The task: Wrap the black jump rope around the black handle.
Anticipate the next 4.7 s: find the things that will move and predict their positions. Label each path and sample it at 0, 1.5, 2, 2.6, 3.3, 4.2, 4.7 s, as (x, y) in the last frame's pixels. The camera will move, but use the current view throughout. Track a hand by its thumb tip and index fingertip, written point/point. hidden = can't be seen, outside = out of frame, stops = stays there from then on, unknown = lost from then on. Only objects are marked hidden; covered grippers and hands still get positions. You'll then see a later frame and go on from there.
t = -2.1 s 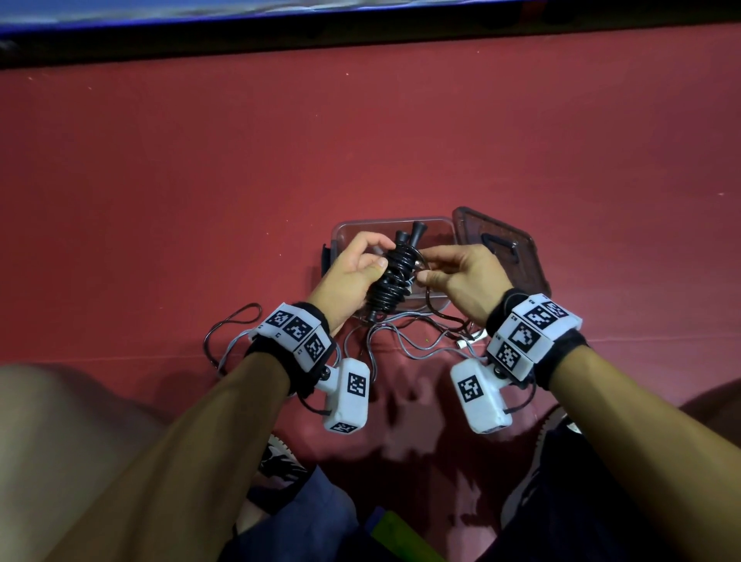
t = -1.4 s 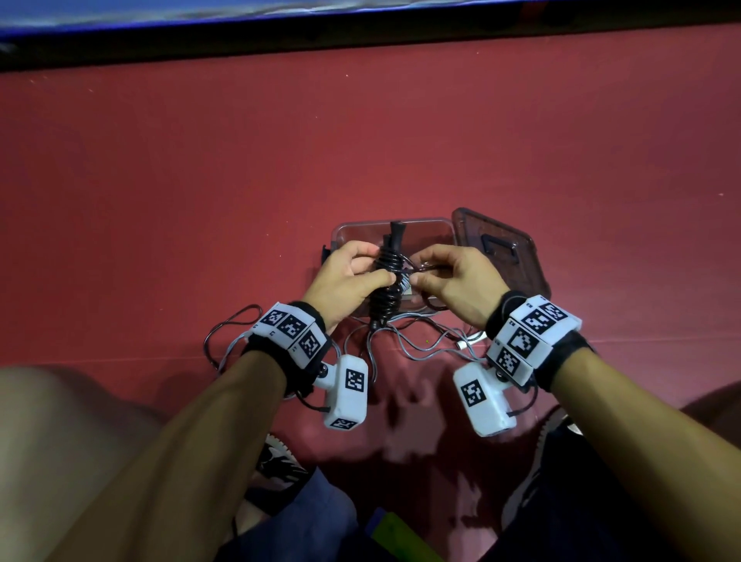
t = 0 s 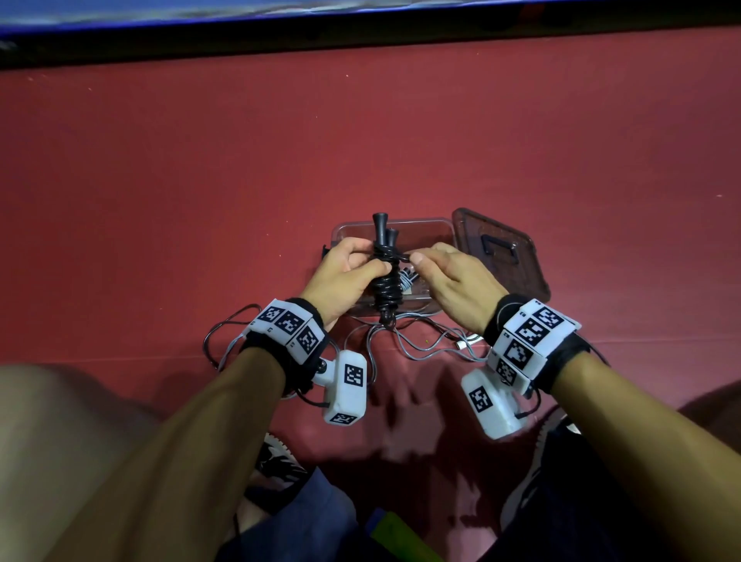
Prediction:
left hand: (386, 267)/(380, 249) (383, 282)/(393, 256) (399, 277)/(394, 262) (399, 278)/(390, 261) (398, 286)/(393, 259) (423, 293)/(418, 259) (389, 285)/(401, 261)
right hand: (413, 258)/(402, 263) (414, 256)/(409, 254) (417, 256)/(411, 254) (420, 261)/(410, 262) (414, 271)/(399, 267) (409, 261)/(420, 282) (407, 259)/(410, 258)

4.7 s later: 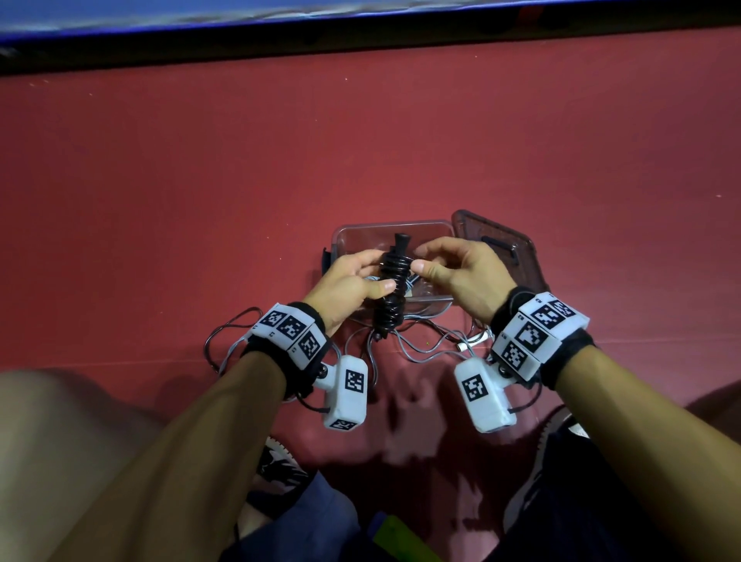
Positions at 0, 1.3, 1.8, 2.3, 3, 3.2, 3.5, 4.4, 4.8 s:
left hand: (389, 288)/(402, 263) (414, 287)/(411, 262) (396, 273)/(395, 250) (388, 266)/(396, 253) (405, 264)/(398, 257) (402, 259)/(396, 253) (402, 261)/(394, 250) (394, 268)/(403, 249) (396, 270)/(396, 244)
right hand: (407, 262)/(410, 260) (414, 257)/(411, 266) (418, 255)/(407, 247) (413, 255)/(405, 233) (414, 259)/(407, 246) (409, 256)/(414, 237) (414, 256)/(411, 259) (417, 258)/(411, 252) (420, 256)/(426, 257)

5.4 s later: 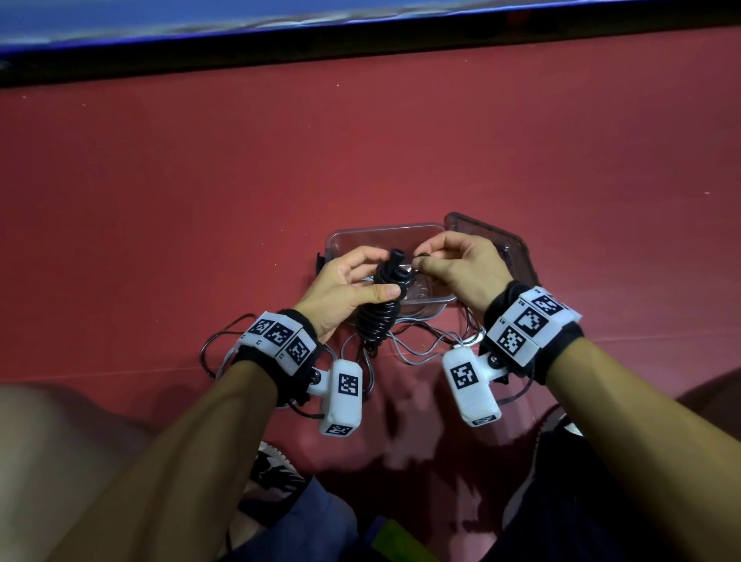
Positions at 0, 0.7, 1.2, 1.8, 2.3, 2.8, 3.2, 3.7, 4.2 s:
left hand: (398, 295)/(396, 263) (400, 287)/(403, 258) (383, 277)/(394, 260) (383, 282)/(398, 264) (388, 289)/(405, 268) (392, 294)/(405, 258) (398, 269)/(398, 254) (397, 271)/(389, 256) (386, 261)/(376, 256)
right hand: (416, 264)/(418, 259) (405, 271)/(410, 262) (406, 266)/(407, 259) (411, 264)/(407, 248) (418, 254)/(408, 252) (413, 265)/(409, 263) (419, 259)/(407, 240) (407, 247)/(405, 227) (383, 286)/(391, 236)

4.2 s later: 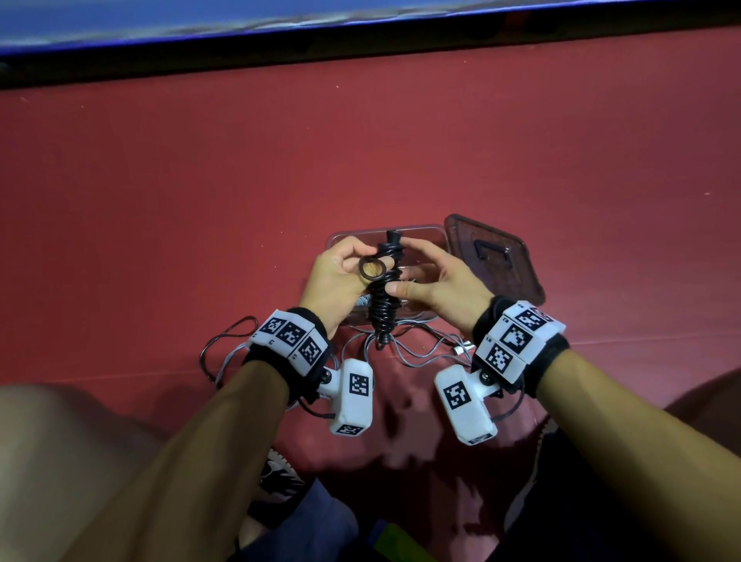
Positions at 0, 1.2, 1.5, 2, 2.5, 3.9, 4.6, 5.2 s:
black jump rope with black handles: (386, 290) (400, 276) (405, 273) (417, 261) (418, 258) (395, 274) (405, 320) (399, 318)
left hand: (387, 264)/(377, 259) (372, 263)/(379, 258) (383, 269)/(390, 262) (385, 274)/(392, 268) (394, 297)/(401, 287) (387, 283)/(385, 258) (391, 282)/(390, 281) (395, 288)/(393, 284)
right hand: (384, 289)/(392, 239) (398, 265)/(396, 252) (405, 259)/(400, 250) (419, 248)/(419, 242) (423, 242)/(423, 244) (403, 265)/(407, 270) (389, 295)/(405, 293) (404, 293)/(407, 294)

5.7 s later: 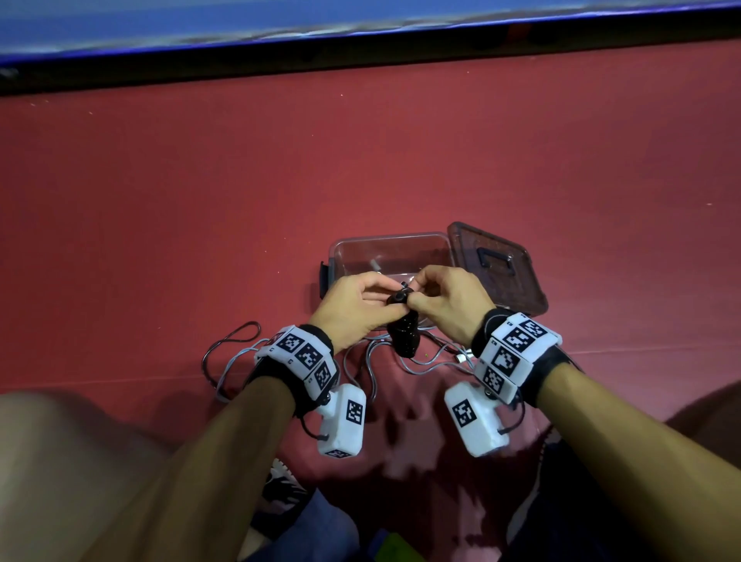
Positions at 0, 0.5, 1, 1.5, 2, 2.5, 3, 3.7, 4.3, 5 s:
black jump rope with black handles: (403, 324) (399, 327) (399, 332) (393, 330) (394, 332) (388, 332) (389, 335) (395, 341) (403, 333) (398, 330)
left hand: (405, 307)/(402, 291) (395, 300)/(400, 292) (404, 303)/(406, 295) (396, 298)/(399, 291) (395, 298)/(398, 296) (390, 298)/(391, 293) (389, 300)/(389, 279) (388, 299)/(397, 292) (403, 311)/(393, 292) (399, 308)/(404, 297)
right hand: (409, 299)/(413, 299) (407, 294)/(404, 298) (414, 300)/(408, 303) (408, 300)/(401, 297) (409, 302)/(415, 278) (402, 299)/(400, 295) (395, 305)/(399, 298) (394, 304)/(398, 307) (403, 288)/(401, 292) (399, 293)/(400, 302)

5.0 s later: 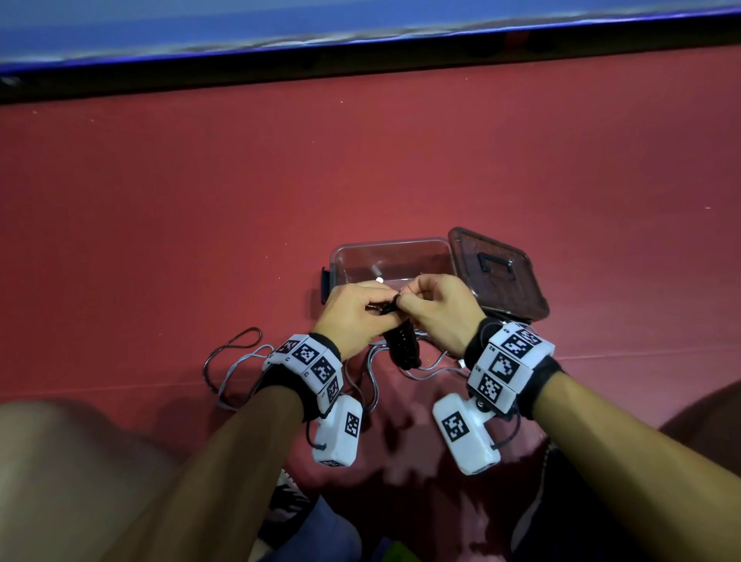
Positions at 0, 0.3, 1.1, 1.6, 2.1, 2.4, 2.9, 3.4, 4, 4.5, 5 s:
black jump rope with black handles: (401, 336) (403, 337) (400, 339) (403, 343) (408, 333) (406, 332) (391, 311) (383, 296) (370, 288) (366, 298) (367, 298)
left hand: (402, 313)/(406, 303) (404, 318)/(401, 319) (413, 311)/(410, 308) (421, 312)/(417, 304) (414, 335)/(409, 286) (412, 328)/(402, 302) (396, 291)/(388, 280) (370, 296)/(372, 291) (363, 296)/(358, 285) (353, 300)/(356, 288) (397, 326)/(403, 317)
right hand: (401, 299)/(403, 308) (395, 304)/(399, 311) (411, 286)/(411, 297) (414, 284)/(410, 291) (411, 282)/(410, 289) (414, 277)/(414, 289) (394, 313)/(396, 307) (383, 302)/(389, 296) (379, 294)/(375, 287) (380, 308)/(370, 302) (431, 327)/(430, 326)

